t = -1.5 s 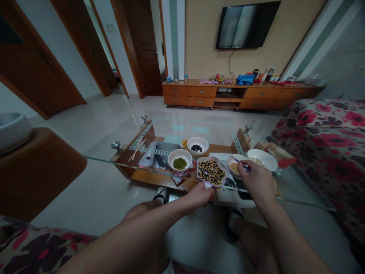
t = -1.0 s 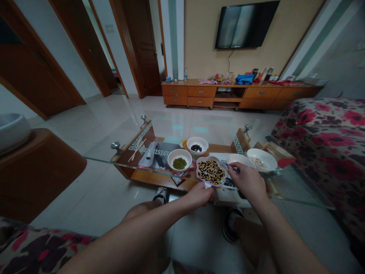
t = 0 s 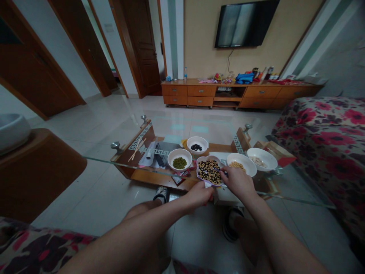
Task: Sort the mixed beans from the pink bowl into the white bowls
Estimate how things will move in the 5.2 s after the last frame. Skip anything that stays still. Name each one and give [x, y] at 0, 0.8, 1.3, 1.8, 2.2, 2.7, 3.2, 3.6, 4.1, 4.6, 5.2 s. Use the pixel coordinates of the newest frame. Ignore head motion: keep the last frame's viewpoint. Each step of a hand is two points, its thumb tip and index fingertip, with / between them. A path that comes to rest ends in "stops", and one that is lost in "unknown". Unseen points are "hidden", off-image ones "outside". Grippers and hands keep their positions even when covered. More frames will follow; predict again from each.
small metal spoon: [219, 170] [218, 169] [219, 169] [206, 160] [204, 152] [209, 164] [215, 174] [213, 173] stops
right hand: [221, 171]/[221, 173] [220, 171]/[221, 172] [220, 169]/[220, 169] [209, 161]/[208, 160] [206, 154]/[206, 153] [211, 164]/[210, 163] [217, 175]/[217, 177] [215, 175]/[215, 177] stops

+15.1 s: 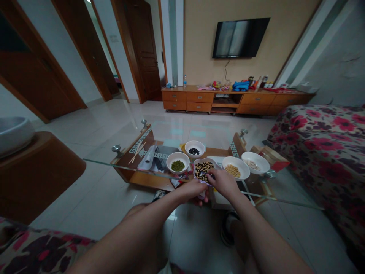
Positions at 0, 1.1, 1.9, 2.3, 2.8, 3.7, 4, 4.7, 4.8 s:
small metal spoon: [206, 174] [201, 152] [214, 170] [212, 173] [214, 174] [214, 175] [208, 176] [211, 178] [210, 179]
left hand: [206, 187]/[208, 194] [208, 188]/[210, 194] [202, 178]/[209, 185] [198, 178]/[203, 184] [197, 178]/[200, 185] [196, 177]/[201, 186] [197, 178]/[204, 186] [206, 189]/[209, 192] [206, 189]/[209, 192]
right hand: [208, 175]/[209, 176] [202, 154]/[202, 154] [214, 170]/[215, 171] [216, 175]/[217, 177] [216, 175]/[218, 177] [213, 177]/[216, 179] [208, 176]/[208, 178] [211, 180]/[211, 179] [211, 180]/[211, 179]

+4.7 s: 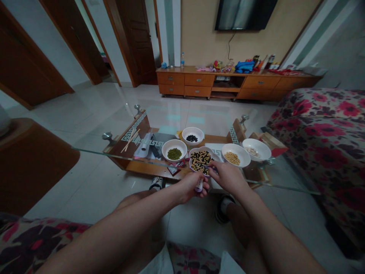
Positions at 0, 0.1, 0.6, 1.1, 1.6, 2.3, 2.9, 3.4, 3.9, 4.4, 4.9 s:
small metal spoon: [209, 166] [209, 167] [209, 166] [208, 167] [211, 166] [210, 164] [229, 155] [218, 161] [216, 161] [217, 157] [234, 153]
right hand: [210, 168]/[210, 167] [209, 168]/[209, 167] [209, 168]/[209, 167] [210, 168]/[210, 168] [211, 168]/[211, 168] [211, 166]/[210, 165] [229, 156]/[230, 155] [219, 163]/[220, 162] [217, 162]/[218, 162] [219, 159]/[218, 158] [234, 155]/[236, 155]

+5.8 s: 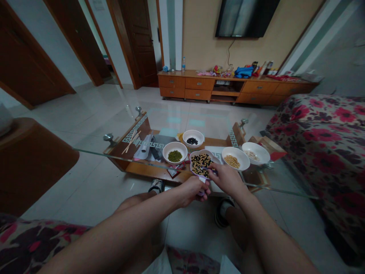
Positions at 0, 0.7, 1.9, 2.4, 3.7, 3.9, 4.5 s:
small metal spoon: [208, 168] [208, 169] [199, 158] [200, 158] [206, 166] [203, 162] [198, 158]
right hand: [210, 170]/[208, 170] [210, 169]/[208, 169] [199, 161]/[196, 158] [201, 159]/[198, 156] [208, 168]/[206, 168] [203, 163]/[201, 161] [198, 160]/[195, 157]

